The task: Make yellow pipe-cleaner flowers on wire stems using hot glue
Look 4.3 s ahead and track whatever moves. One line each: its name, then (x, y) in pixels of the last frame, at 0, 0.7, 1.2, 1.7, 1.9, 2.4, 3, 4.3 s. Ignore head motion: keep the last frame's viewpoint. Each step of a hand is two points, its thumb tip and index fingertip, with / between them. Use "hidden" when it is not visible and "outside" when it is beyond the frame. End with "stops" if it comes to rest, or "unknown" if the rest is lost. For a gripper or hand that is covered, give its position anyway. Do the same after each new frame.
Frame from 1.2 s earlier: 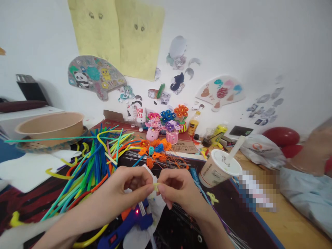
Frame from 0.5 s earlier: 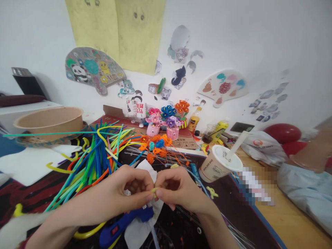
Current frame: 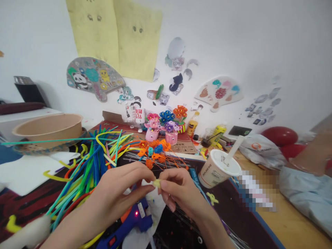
small pale yellow pipe-cleaner flower piece: (157, 184) (154, 179) (153, 178) (154, 175) (154, 178) (153, 177) (155, 177) (157, 170)
left hand: (149, 184)/(152, 187) (152, 178)/(149, 185) (154, 175)/(150, 183) (157, 172)/(152, 180) (156, 175)/(152, 183) (156, 174)/(151, 182) (156, 174)/(151, 181) (125, 227)/(126, 210)
right hand: (157, 184)/(158, 196) (156, 181)/(156, 189) (155, 179)/(155, 190) (156, 180)/(154, 187) (156, 180)/(155, 189) (155, 180)/(155, 188) (156, 178)/(157, 183) (161, 169)/(161, 173)

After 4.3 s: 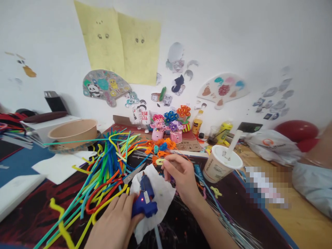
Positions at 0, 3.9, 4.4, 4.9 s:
small pale yellow pipe-cleaner flower piece: (160, 162) (153, 169) (157, 166) (157, 166)
blue hot glue gun: (139, 205) hidden (137, 204) (150, 185)
right hand: (164, 161)/(164, 164) (153, 169)/(156, 173) (159, 165)/(159, 171) (160, 166)/(159, 172)

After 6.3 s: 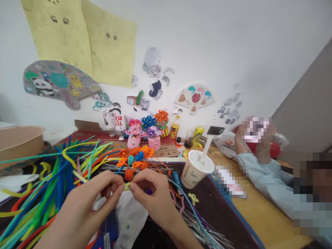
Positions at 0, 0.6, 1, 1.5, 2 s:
left hand: (123, 187)/(120, 194) (128, 190)/(119, 190) (121, 189)/(117, 189) (121, 189)/(116, 187) (121, 187)/(116, 191)

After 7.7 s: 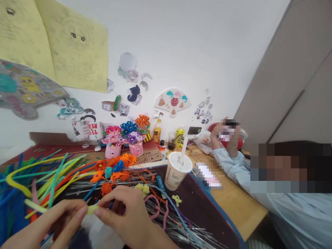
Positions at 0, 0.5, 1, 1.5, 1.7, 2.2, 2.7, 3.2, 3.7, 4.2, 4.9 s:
small pale yellow pipe-cleaner flower piece: (92, 210) (92, 210) (92, 210) (94, 211) (93, 211) (91, 219) stops
right hand: (86, 214)/(91, 215) (87, 215)/(92, 216) (90, 213)/(93, 215) (96, 212)/(95, 216) (96, 214)/(96, 220) (97, 219)/(95, 230) (95, 219)/(93, 231) (94, 220)/(93, 230) (92, 221)/(94, 227) (97, 219)/(94, 229) (97, 220)/(95, 230)

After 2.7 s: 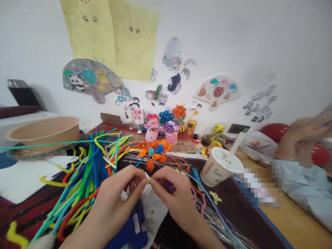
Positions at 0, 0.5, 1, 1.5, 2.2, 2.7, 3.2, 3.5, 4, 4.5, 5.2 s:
right hand: (151, 181)/(150, 189) (150, 181)/(149, 188) (150, 181)/(150, 186) (152, 181)/(151, 188) (152, 182)/(151, 189) (152, 181)/(150, 188) (152, 182)/(151, 189) (152, 182)/(151, 189) (152, 181)/(151, 188) (152, 179)/(151, 179) (152, 185)/(152, 190)

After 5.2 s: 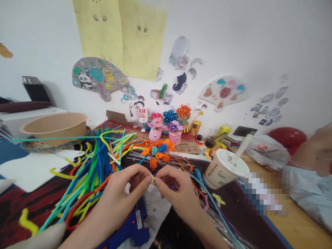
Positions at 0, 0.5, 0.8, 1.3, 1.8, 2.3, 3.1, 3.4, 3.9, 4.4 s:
left hand: (153, 177)/(152, 186) (153, 178)/(151, 189) (153, 179)/(151, 190) (153, 179)/(151, 189) (153, 176)/(150, 186) (151, 173)/(149, 183) (151, 180)/(152, 180) (152, 180)/(154, 179) (152, 181)/(156, 181) (151, 181)/(155, 182)

